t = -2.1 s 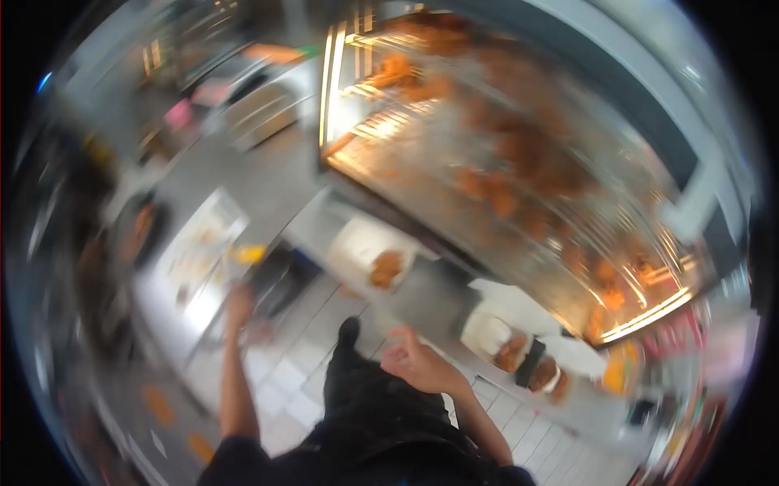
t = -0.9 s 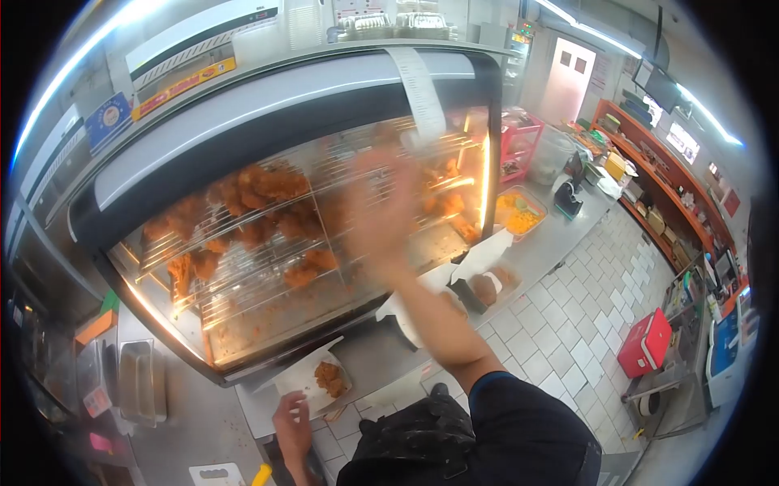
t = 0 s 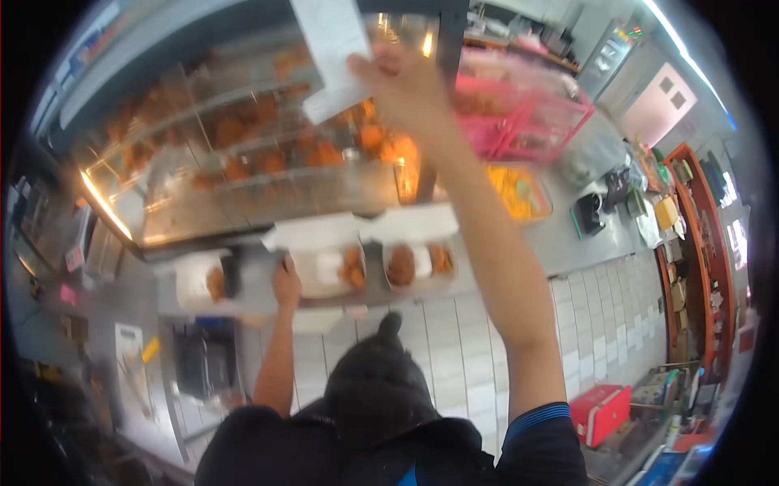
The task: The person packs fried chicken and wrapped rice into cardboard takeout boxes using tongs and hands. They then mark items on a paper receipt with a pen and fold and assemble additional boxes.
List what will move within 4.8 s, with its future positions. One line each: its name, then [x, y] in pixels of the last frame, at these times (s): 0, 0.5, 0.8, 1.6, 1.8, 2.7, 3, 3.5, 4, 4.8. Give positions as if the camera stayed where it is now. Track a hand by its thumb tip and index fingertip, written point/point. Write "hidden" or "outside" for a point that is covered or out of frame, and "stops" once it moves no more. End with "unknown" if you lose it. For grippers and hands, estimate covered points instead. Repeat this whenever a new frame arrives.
long paper receipt: [333, 51] [540, 281] [562, 252] [569, 233] stops
left hand: [287, 257]/[287, 261] [495, 261]/[496, 258] [566, 261]/[571, 252] [564, 234]/[566, 217] [562, 236]/[561, 219] [562, 234]/[559, 219] [561, 230]/[558, 216] [573, 248]/[562, 225] [575, 263]/[560, 230] [575, 262]/[564, 222]
right hand: [356, 61]/[362, 65] [538, 291]/[539, 292] [562, 264]/[561, 270] [579, 247]/[579, 253] [621, 210]/[623, 205] [622, 212]/[623, 210] [602, 239]/[608, 224] [583, 244]/[587, 234] [570, 226]/[570, 220] [582, 247]/[580, 242]

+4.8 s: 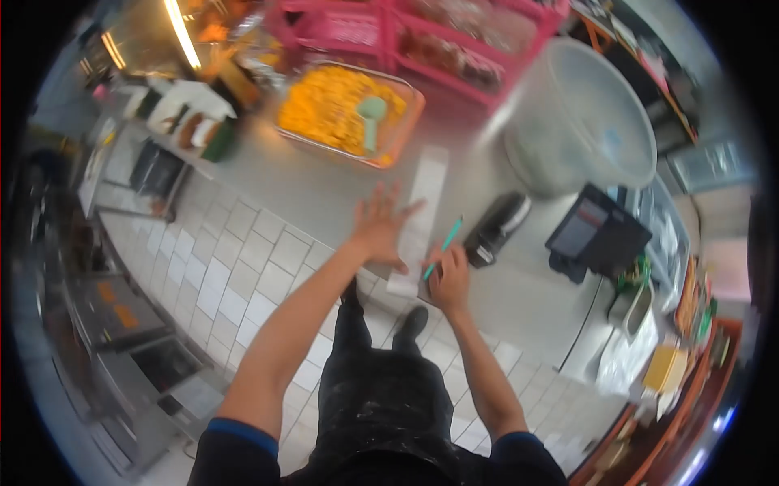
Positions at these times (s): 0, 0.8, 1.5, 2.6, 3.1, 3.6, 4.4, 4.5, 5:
long paper receipt: [419, 221] [420, 217] [420, 220] [445, 224] [436, 199] stops
teal pen: [443, 248] [443, 253] [456, 257] [522, 279] [453, 201] [291, 150] [273, 145] [270, 144] [260, 142]
metal tongs: [91, 162] [91, 162] [91, 162] [91, 162] [91, 162] [91, 162] [91, 162] [91, 162] [87, 139]
black tape dispenser: [497, 228] [497, 228] [497, 228] [480, 229] [476, 208] stops
left hand: [399, 275]/[422, 202] [397, 270]/[416, 193] [401, 272]/[412, 189] [430, 272]/[437, 188] [236, 242]/[238, 232] [175, 224]/[178, 219] [106, 179]/[105, 179] [95, 172]/[93, 172] [95, 155]/[95, 154]
right hand: [429, 266]/[431, 256] [436, 233]/[443, 230] [451, 237]/[456, 231] [461, 253]/[494, 271] [434, 214]/[422, 226] [284, 159]/[296, 160] [137, 113]/[142, 106] [132, 114]/[136, 107] [107, 132]/[114, 125]

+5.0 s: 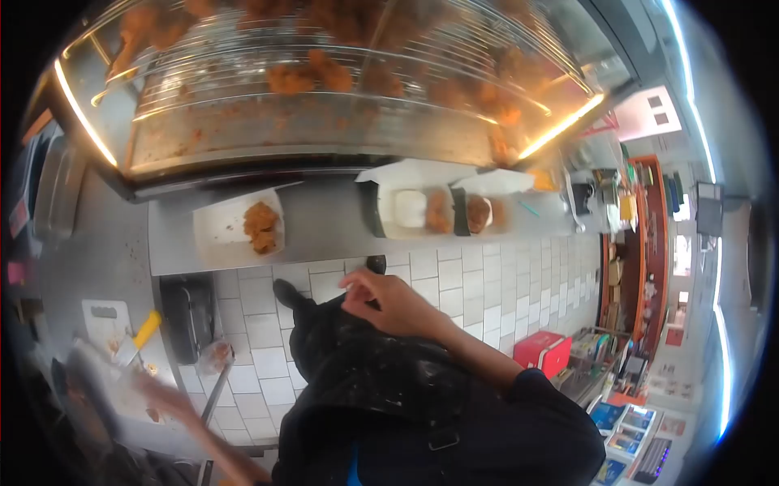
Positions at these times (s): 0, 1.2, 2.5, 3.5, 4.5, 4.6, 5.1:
metal tongs: [103, 364] [490, 220] [237, 233] [462, 232] [277, 305] [205, 340] [94, 347]
takeout box with chicken and rice: [484, 213] [479, 213] [467, 207] stops
takeout box with chicken only: [240, 227] [240, 227] [225, 235] [239, 238] [252, 223] stops
craggy golden fried chicken piece: [260, 227] [260, 227] [260, 227] [469, 210] [450, 207] stops
dark brown fried chicken piece: [476, 213] [468, 214] [215, 238] [245, 231] stops
left hand: [151, 376]/[145, 374] [462, 251]/[453, 225] [191, 252]/[184, 236] [203, 249]/[189, 233] [215, 260]/[189, 267] [216, 302]/[213, 306] [259, 369]/[255, 365]
right hand: [353, 303]/[351, 280] [497, 227]/[496, 234] [266, 237]/[295, 221] [469, 257]/[485, 260] [320, 294]/[304, 266] [257, 314]/[238, 290] [143, 343]/[135, 322]

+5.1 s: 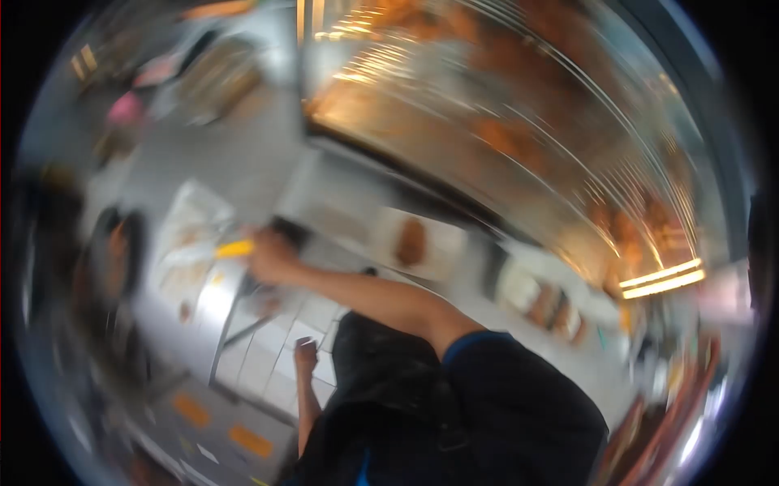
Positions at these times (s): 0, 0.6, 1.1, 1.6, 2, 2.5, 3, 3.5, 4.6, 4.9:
long paper receipt: [637, 353] [637, 353] [637, 353] [637, 353] [639, 335] [634, 347] [634, 348] hidden hidden hidden
teal pen: [605, 345] [605, 345] [605, 345] [631, 365] [641, 364] [641, 360] [637, 364] stops
metal tongs: [207, 241] [261, 309] hidden hidden hidden hidden hidden hidden hidden hidden
left hand: [316, 347]/[315, 342] [492, 293]/[490, 278] [553, 365]/[545, 364] [620, 356]/[619, 353] [622, 359]/[635, 341] [618, 367]/[633, 338] [618, 368]/[633, 337] unknown
right hand: [246, 265]/[250, 243] [557, 404]/[558, 398] [593, 364]/[597, 360] [622, 371]/[623, 371] [639, 358]/[639, 358] [638, 353]/[640, 353] [635, 353]/[638, 352] stops

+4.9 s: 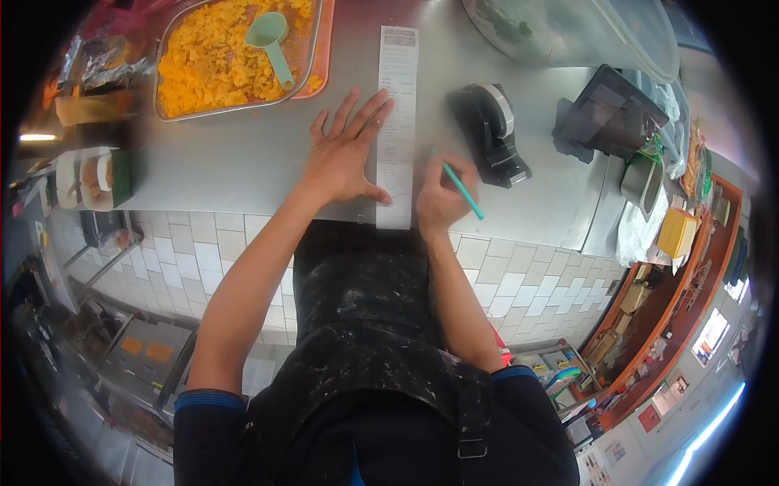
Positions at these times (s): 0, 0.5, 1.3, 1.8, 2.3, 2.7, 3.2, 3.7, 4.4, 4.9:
long paper receipt: hidden [396, 127] [397, 129] [397, 128] [396, 129] [396, 129] [396, 129] [396, 130] [394, 110] [368, 135]
teal pen: [459, 187] [431, 202] [423, 217] [427, 220] [413, 222] [408, 218] [444, 211] [375, 98] stops
right hand: [425, 161]/[433, 157] [413, 183]/[418, 180] [397, 196]/[406, 196] [405, 193]/[412, 195] [395, 197]/[400, 198] [388, 195]/[394, 195] [413, 181]/[421, 180] [454, 175]/[495, 158] [425, 209]/[503, 188] [139, 211]/[152, 187]

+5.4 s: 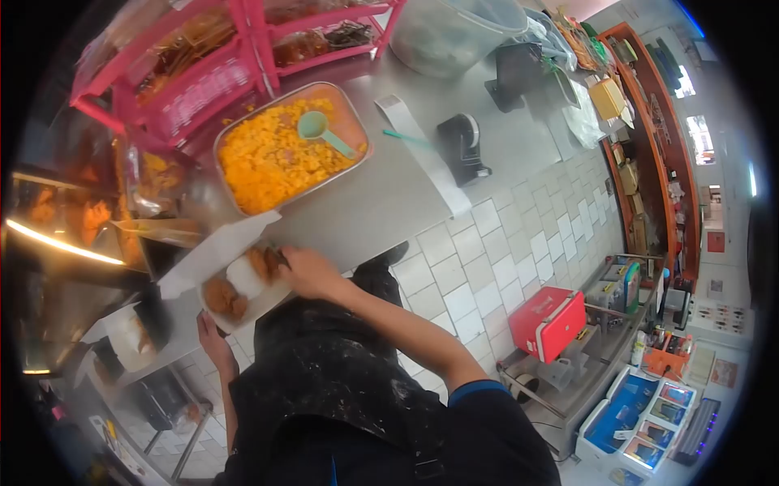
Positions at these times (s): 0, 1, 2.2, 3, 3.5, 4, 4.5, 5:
black tape dispenser: [463, 148] [449, 158] [458, 157] stops
takeout box with chicken and rice: [243, 283] [300, 232] [294, 247] [326, 235] [315, 231] [315, 220] [320, 207] [308, 214]
craggy golden fried chicken piece: [224, 296] [286, 244] hidden [317, 252] [302, 258] [296, 250] [291, 243] [285, 236]
translucent round tub lid: [472, 15] [472, 15] [472, 15] [472, 15] [472, 15] outside [458, 3] [459, 9]
left hand: [202, 314]/[209, 307] [449, 196]/[420, 147] [257, 290]/[237, 276] [275, 258]/[274, 239] [266, 261]/[261, 243] [269, 270]/[263, 246] [270, 254]/[264, 243] [257, 245]/[257, 239]
right hand: [281, 272]/[284, 254] [459, 179]/[482, 152] [327, 253]/[321, 212] [353, 218]/[331, 188] [421, 137]/[401, 104] [452, 16]/[458, 12] [437, 1]/[436, 1] [420, 25]/[423, 22]

